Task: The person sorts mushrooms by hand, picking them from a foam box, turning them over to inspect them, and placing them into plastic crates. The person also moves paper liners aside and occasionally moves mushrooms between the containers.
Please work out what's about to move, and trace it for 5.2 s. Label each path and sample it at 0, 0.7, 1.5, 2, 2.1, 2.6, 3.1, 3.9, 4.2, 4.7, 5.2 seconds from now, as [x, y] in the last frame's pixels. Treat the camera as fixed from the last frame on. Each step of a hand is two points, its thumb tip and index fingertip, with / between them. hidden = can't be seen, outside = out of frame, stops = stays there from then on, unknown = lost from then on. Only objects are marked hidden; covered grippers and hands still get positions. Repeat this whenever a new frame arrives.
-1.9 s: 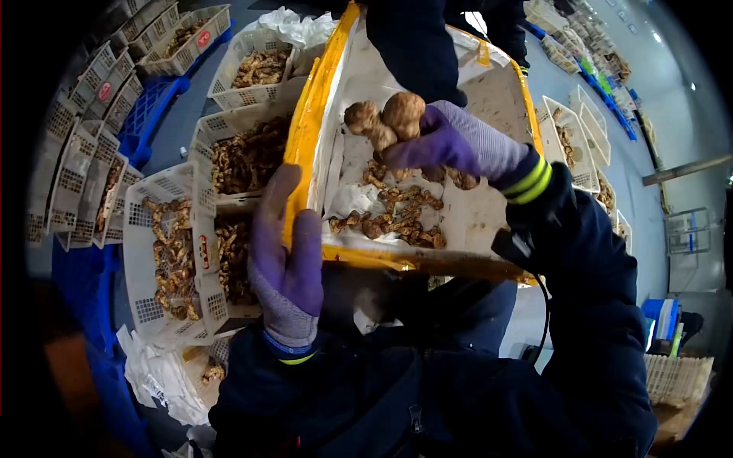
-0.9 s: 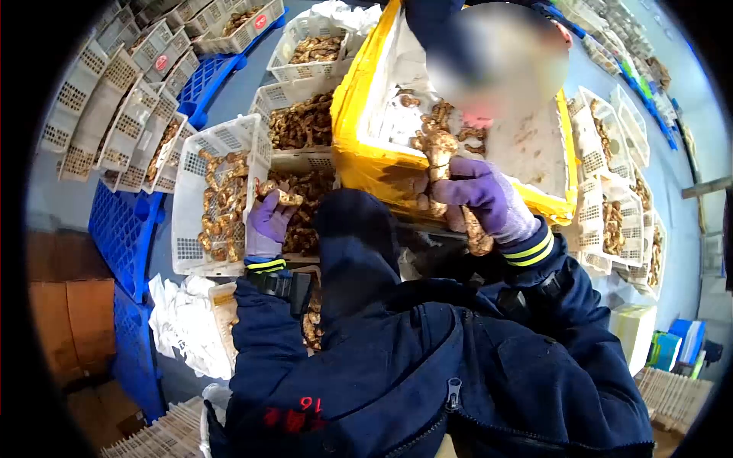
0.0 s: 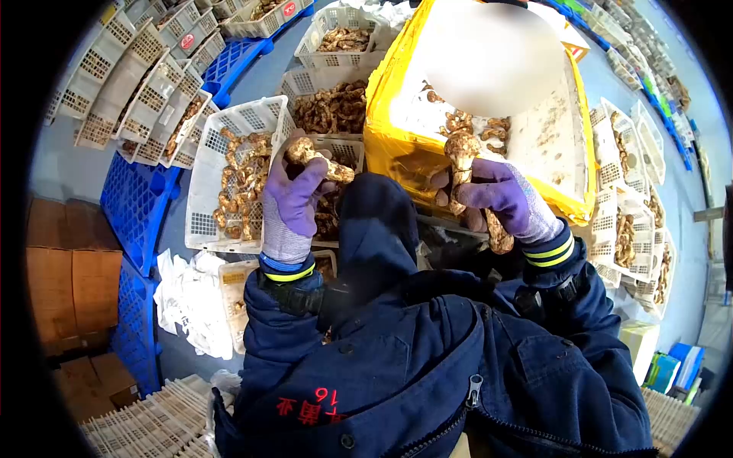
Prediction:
round-capped brown mushroom: [317, 160] [279, 232] hidden hidden hidden hidden hidden hidden hidden hidden hidden
long-stemmed brown mushroom: [462, 164] [429, 171] hidden hidden hidden hidden hidden hidden hidden hidden hidden
small brown mushroom: [497, 231] [479, 235] [497, 183] [434, 185] [418, 183] hidden hidden hidden hidden hidden hidden
large broad-capped mushroom: [442, 169] [442, 169] [442, 169] [442, 169] [442, 169] [442, 169] [442, 169] [442, 169] [438, 172] [444, 104] [475, 78]
small brown-capped mushroom: hidden hidden hidden hidden hidden hidden hidden hidden hidden [475, 120] [498, 149]
left hand: [318, 163]/[299, 136] [290, 238]/[275, 224] [315, 186]/[302, 185] [438, 178]/[447, 169] [421, 180]/[429, 173] [329, 125]/[307, 107] [393, 96]/[397, 82] [392, 88]/[381, 88] [391, 86]/[381, 91] [394, 91]/[393, 77] [475, 110]/[474, 96]
right hand: [463, 193]/[443, 186] [435, 210]/[430, 207] [514, 120]/[479, 108] [498, 107]/[469, 87] [533, 101]/[504, 84] [541, 88]/[531, 82] [486, 119]/[486, 124] [469, 163]/[476, 159] [450, 185]/[449, 179] [467, 124]/[461, 126] [481, 137]/[473, 129]

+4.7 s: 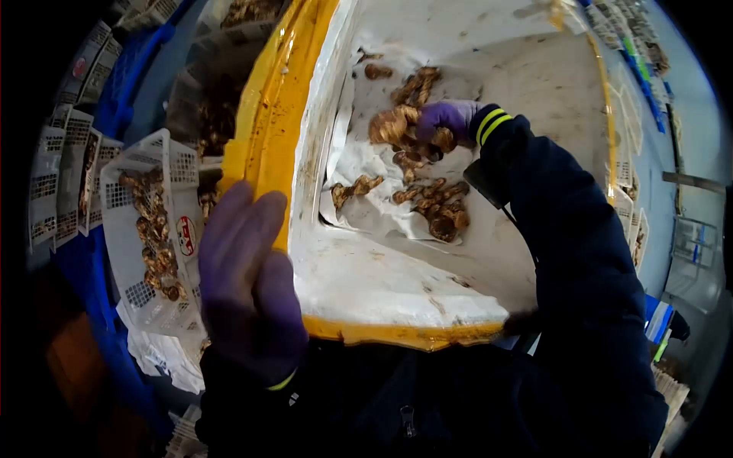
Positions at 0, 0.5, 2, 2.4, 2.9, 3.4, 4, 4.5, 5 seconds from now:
large broad-capped mushroom: [392, 126] outside [610, 336] [532, 260] hidden hidden hidden hidden hidden
pale-stemmed mushroom: hidden hidden hidden hidden [585, 391] [480, 411] [426, 405] [409, 418] [371, 411]
small brown-capped mushroom: [441, 139] [481, 426] [601, 352] [594, 371] [582, 398] [556, 399] [522, 391] [478, 405] [403, 408]
left hand: [272, 256]/[261, 207] outside/[464, 427] [555, 409]/[580, 366] [545, 378]/[550, 343] [555, 409]/[569, 375] [487, 422]/[495, 382] [440, 418]/[447, 370] [419, 430]/[434, 387] [378, 416]/[391, 388]
right hand: [427, 145]/[418, 148] [459, 422]/[446, 428] [621, 340]/[616, 330] [543, 263]/[538, 262] [599, 388]/[597, 368] [581, 389]/[570, 373] [506, 415]/[526, 369] [466, 425]/[496, 380] [448, 448]/[463, 429]

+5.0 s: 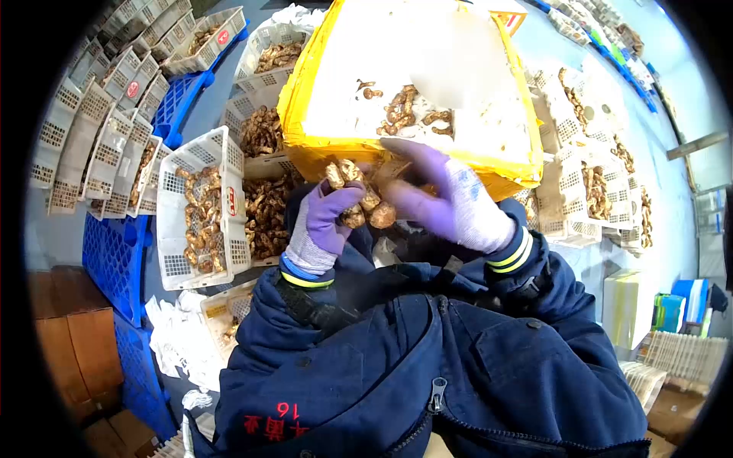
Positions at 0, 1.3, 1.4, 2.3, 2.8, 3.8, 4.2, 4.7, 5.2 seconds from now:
large pale-stemmed mushroom: hidden hidden hidden hidden hidden [394, 126] [335, 90] [382, 138] [428, 155]
left hand: [349, 195]/[358, 175] [296, 97]/[298, 88] [297, 96]/[297, 93] [297, 102]/[295, 99] [295, 103]/[294, 98] [302, 95]/[303, 81] [324, 112]/[355, 109] [384, 164]/[381, 161] [421, 191]/[400, 167]
right hand: [400, 195]/[392, 145] [408, 133]/[409, 137] [421, 152]/[422, 152] [442, 177]/[440, 175] [426, 179]/[426, 177] [399, 117]/[391, 120] [371, 121]/[338, 104] [434, 155]/[424, 130] [461, 141]/[439, 139]

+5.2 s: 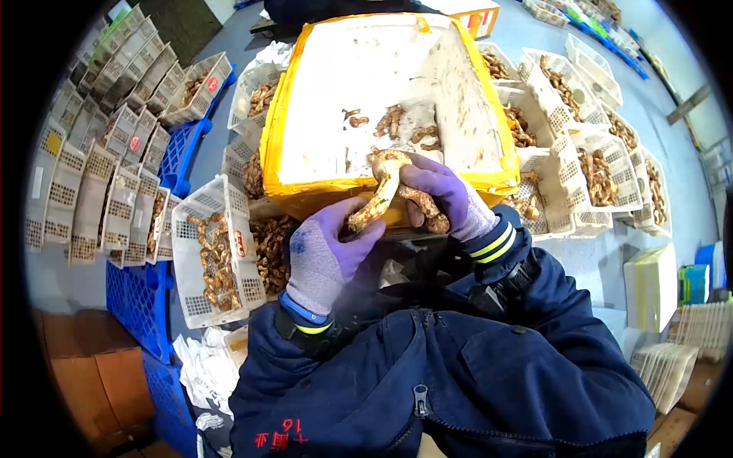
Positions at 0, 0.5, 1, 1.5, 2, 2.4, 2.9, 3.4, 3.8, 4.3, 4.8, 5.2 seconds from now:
large pale-stemmed mushroom: [380, 190] [395, 183] [435, 186] [477, 189] [507, 191] [539, 207] hidden hidden hidden hidden hidden hidden
curved brown mushroom: [425, 207] [439, 206] [476, 210] [514, 213] [535, 210] [544, 229] [488, 184] [413, 182] [374, 190] [254, 257] hidden hidden
left hand: [379, 225]/[361, 204] [388, 211]/[377, 208] [422, 214]/[413, 206] [461, 225]/[446, 205] [483, 227]/[471, 204] [472, 212]/[463, 194] [492, 221]/[472, 180] [380, 188]/[393, 181] [374, 196]/[383, 183] [259, 265]/[257, 263] [256, 148]/[254, 131] [277, 146]/[277, 135]
right hand: [406, 171]/[389, 172] [440, 155]/[411, 178] [473, 175]/[447, 168] [506, 190]/[484, 164] [535, 186]/[518, 164] [553, 213]/[544, 207] [520, 164]/[514, 129] [448, 184]/[440, 159] [424, 193]/[412, 162] [414, 96]/[404, 89] [367, 100]/[361, 104] [392, 164]/[398, 161]

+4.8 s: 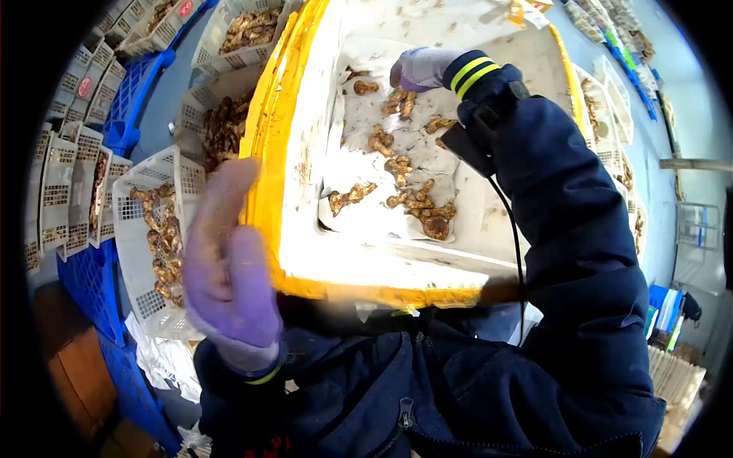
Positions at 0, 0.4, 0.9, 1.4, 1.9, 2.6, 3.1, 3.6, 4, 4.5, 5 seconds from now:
round-capped tan mushroom: [399, 169] [399, 169] [392, 168] [352, 96] [282, 115] [233, 197] [262, 130] [311, 392] [339, 453] [366, 456] outside
large dark-capped mushroom: [349, 197] [349, 197] [349, 197] [349, 197] [345, 199] [340, 201] [366, 131] [325, 347] [359, 375] [399, 357] [527, 393]
short brown mushroom: hidden hidden hidden hidden hidden hidden hidden [451, 306] [422, 386] [418, 367] hidden
left hand: [236, 233]/[226, 174] [280, 215]/[276, 174] [298, 210]/[276, 200] [270, 172]/[259, 138] [344, 158]/[308, 119] [258, 163]/[265, 109] [266, 148]/[268, 90] [320, 328]/[342, 262] [354, 385]/[367, 344] [374, 379]/[395, 357] [478, 406]/[506, 348]
right hand: [410, 86]/[396, 84] [402, 159]/[407, 155] [391, 174]/[397, 165] [355, 78]/[331, 53] [343, 102]/[314, 63] [356, 203]/[347, 192] [383, 140]/[384, 141] [440, 367]/[399, 336] [416, 410]/[411, 386] [410, 391]/[403, 363] [530, 382]/[509, 403]

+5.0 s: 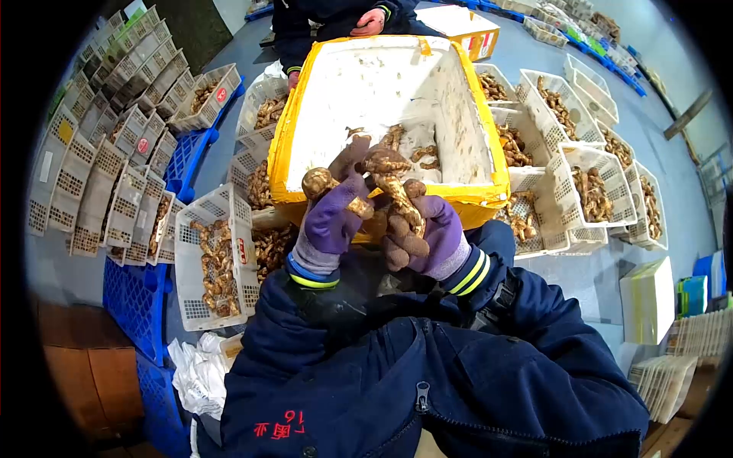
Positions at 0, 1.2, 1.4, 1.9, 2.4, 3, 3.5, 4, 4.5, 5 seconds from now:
round-capped tan mushroom: [336, 191] [371, 183] [400, 181] [415, 181] [383, 185] hidden hidden hidden hidden hidden
large dark-capped mushroom: [394, 183] [459, 194] [480, 190] [514, 228] hidden hidden hidden hidden hidden hidden
short brown mushroom: hidden hidden [511, 187] [516, 174] [523, 160] [372, 187] [321, 206] [251, 349] hidden hidden
left hand: [349, 179]/[362, 154] [371, 188]/[383, 171] [405, 193]/[406, 172] [420, 194]/[421, 176] [393, 211]/[389, 183] [294, 230]/[294, 213] [324, 220]/[328, 202] [258, 351]/[253, 352] [215, 269]/[206, 262] [281, 169]/[276, 152]
right hand: [423, 203]/[399, 211] [488, 196]/[461, 193] [502, 200]/[484, 193] [519, 222]/[518, 224] [527, 184]/[498, 165] [376, 211]/[371, 209] [354, 233]/[352, 219] [370, 179]/[371, 173] [370, 178]/[368, 177] [335, 130]/[343, 132]

